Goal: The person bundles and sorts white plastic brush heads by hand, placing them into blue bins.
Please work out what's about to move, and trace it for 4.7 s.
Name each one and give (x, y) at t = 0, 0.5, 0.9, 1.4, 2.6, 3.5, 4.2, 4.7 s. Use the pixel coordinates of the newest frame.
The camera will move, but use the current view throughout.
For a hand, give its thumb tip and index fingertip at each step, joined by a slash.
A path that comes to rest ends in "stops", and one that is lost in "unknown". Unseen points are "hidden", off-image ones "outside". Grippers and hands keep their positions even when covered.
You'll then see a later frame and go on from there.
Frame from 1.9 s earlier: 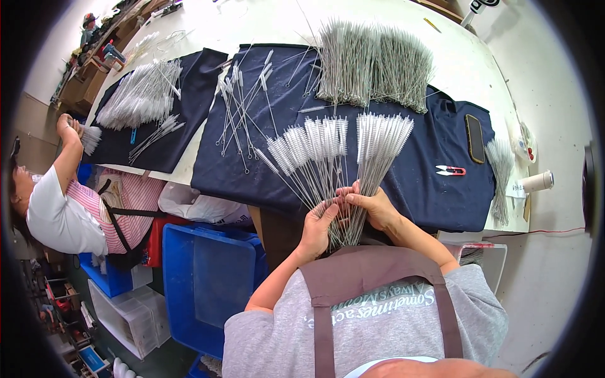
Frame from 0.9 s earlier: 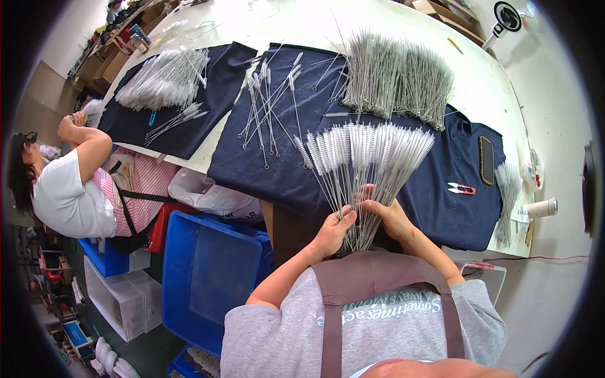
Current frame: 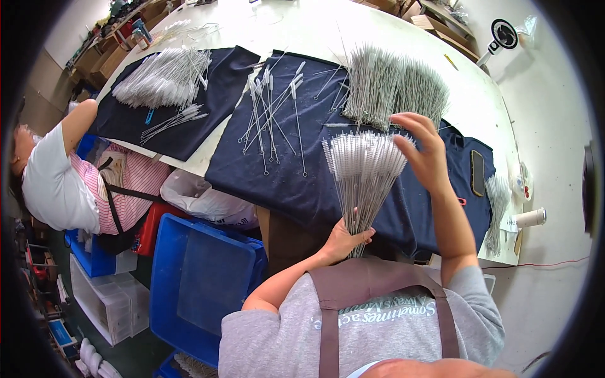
bundle of white-bristled wire brushes: (362, 184) (362, 180) (352, 175) (343, 149) (342, 188) (340, 187) (336, 185) (325, 183)
single white-bristled wire brush: hidden (344, 117) (254, 103) hidden hidden hidden hidden hidden
left hand: (374, 231)/(370, 221) (369, 228)/(366, 216) (363, 222)/(356, 212) (357, 196)/(354, 189) (350, 220)/(352, 211) (348, 218)/(350, 210) (348, 219)/(350, 211) (335, 214)/(338, 207)
right hand: (392, 139)/(398, 115) (353, 78)/(350, 79) (301, 19)/(300, 26) (389, 83)/(393, 68) (368, 202)/(364, 198) (363, 197)/(360, 195) (360, 195)/(356, 195) (350, 195)/(349, 192)

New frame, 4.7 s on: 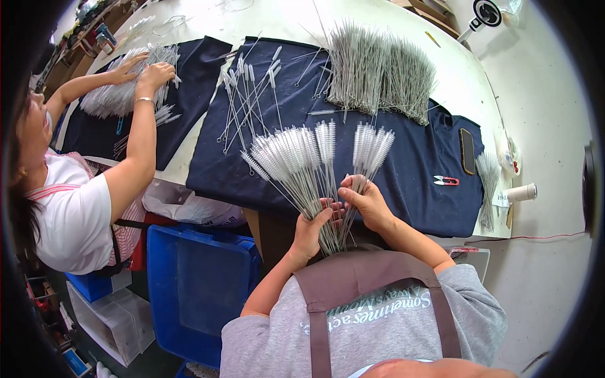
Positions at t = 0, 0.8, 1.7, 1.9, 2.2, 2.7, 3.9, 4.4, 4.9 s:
bundle of white-bristled wire brushes: (315, 178) (321, 176) (322, 177) (325, 178) (324, 178) (329, 173) (327, 175) (330, 176) (337, 177)

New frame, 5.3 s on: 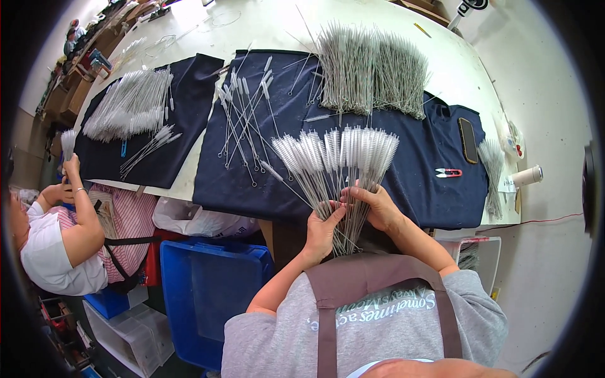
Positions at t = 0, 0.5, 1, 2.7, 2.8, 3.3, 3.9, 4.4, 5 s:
bundle of white-bristled wire brushes: (338, 181) (341, 183) (343, 183) (345, 176) (338, 163) (334, 149) (455, 172) (488, 188) (339, 164)
left hand: (343, 209)/(338, 205) (341, 208)/(342, 202) (343, 208)/(342, 201) (358, 226)/(347, 196) (355, 214)/(342, 189) (356, 219)/(360, 208) (348, 205)/(353, 189) (351, 203)/(355, 193) (356, 221)/(345, 211)
right hand: (353, 191)/(353, 189) (350, 191)/(354, 184) (356, 189)/(358, 186) (345, 202)/(341, 189) (342, 191)/(337, 170) (325, 182)/(316, 155) (414, 136)/(412, 121) (469, 174)/(466, 160) (328, 195)/(322, 164)

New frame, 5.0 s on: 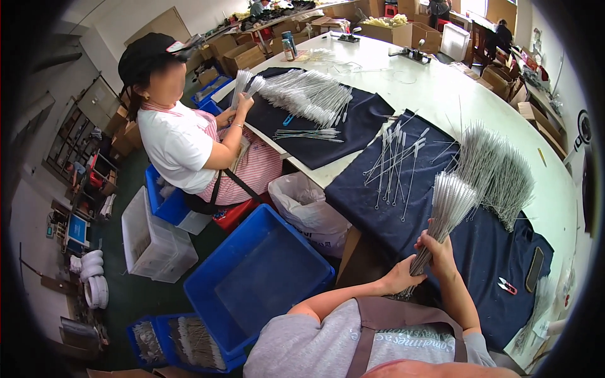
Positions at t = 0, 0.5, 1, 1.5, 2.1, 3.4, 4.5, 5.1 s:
bundle of white-bristled wire brushes: (441, 225) (449, 237) (440, 241) (435, 243) (423, 230) (423, 236) (409, 230) (419, 219)
left hand: (427, 276)/(423, 265) (430, 279)/(432, 273) (428, 273)/(433, 263) (423, 272)/(428, 262) (414, 263)/(417, 253) (406, 260)/(412, 252) (391, 254)/(402, 251) (414, 261)/(414, 258)
right hand: (425, 238)/(431, 219) (434, 250)/(430, 244) (445, 255)/(441, 249) (442, 256)/(445, 255) (426, 246)/(431, 243) (426, 249)/(430, 250) (414, 240)/(412, 235) (409, 235)/(415, 222)

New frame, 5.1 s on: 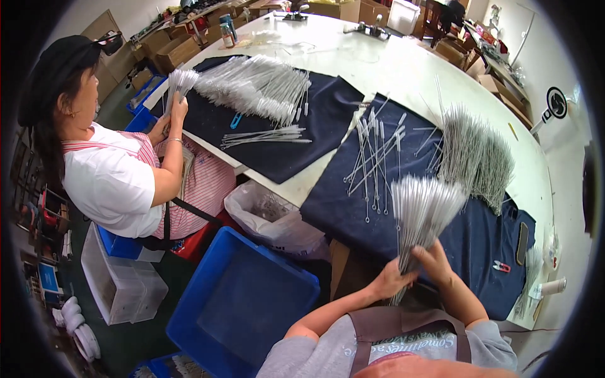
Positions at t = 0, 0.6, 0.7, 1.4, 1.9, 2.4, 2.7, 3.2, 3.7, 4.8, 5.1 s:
bundle of white-bristled wire brushes: (419, 227) (424, 232) (420, 238) (410, 239) (404, 234) (403, 236) (405, 236) (411, 236) (442, 228) (509, 251) (519, 302)
left hand: (418, 271)/(417, 267) (423, 283)/(424, 278) (419, 283)/(419, 276) (406, 276)/(409, 267) (397, 273)/(402, 267) (400, 273)/(409, 267) (402, 275)/(409, 266) (417, 286)/(417, 283) (417, 300)/(416, 290) (470, 309)/(468, 306) (469, 315)/(471, 306)
right hand: (413, 249)/(415, 231) (422, 252)/(413, 234) (422, 258)/(417, 242) (426, 253)/(420, 241) (416, 250)/(415, 246) (417, 253)/(415, 246) (417, 255)/(414, 243) (411, 270)/(397, 248) (437, 237)/(427, 221) (504, 277)/(500, 261) (505, 315)/(505, 309)

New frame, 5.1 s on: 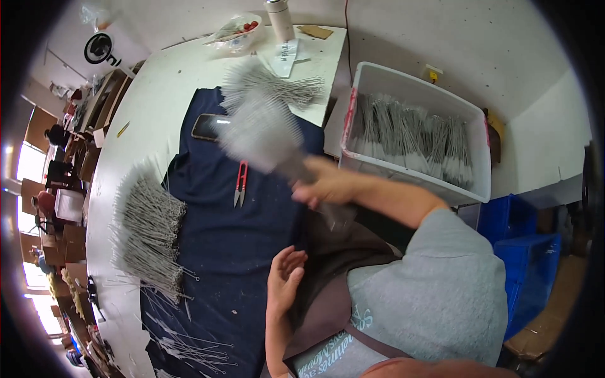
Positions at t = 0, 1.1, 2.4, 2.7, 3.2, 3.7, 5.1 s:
bundle of gray-white wire brushes: hidden hidden (153, 243) (149, 240) (146, 242) (141, 248) (110, 232)
left hand: (302, 268)/(292, 250) (250, 284)/(249, 278) (151, 255)/(150, 271) (154, 251)/(150, 267) (154, 255)/(155, 264) (157, 258)/(149, 272) (156, 257)/(141, 266)
right hand: (300, 195)/(294, 180) (371, 115)/(365, 109) (162, 252)/(160, 230) (159, 251)/(163, 232) (151, 245)/(156, 242) (146, 247)/(149, 247) (119, 230)/(120, 222)

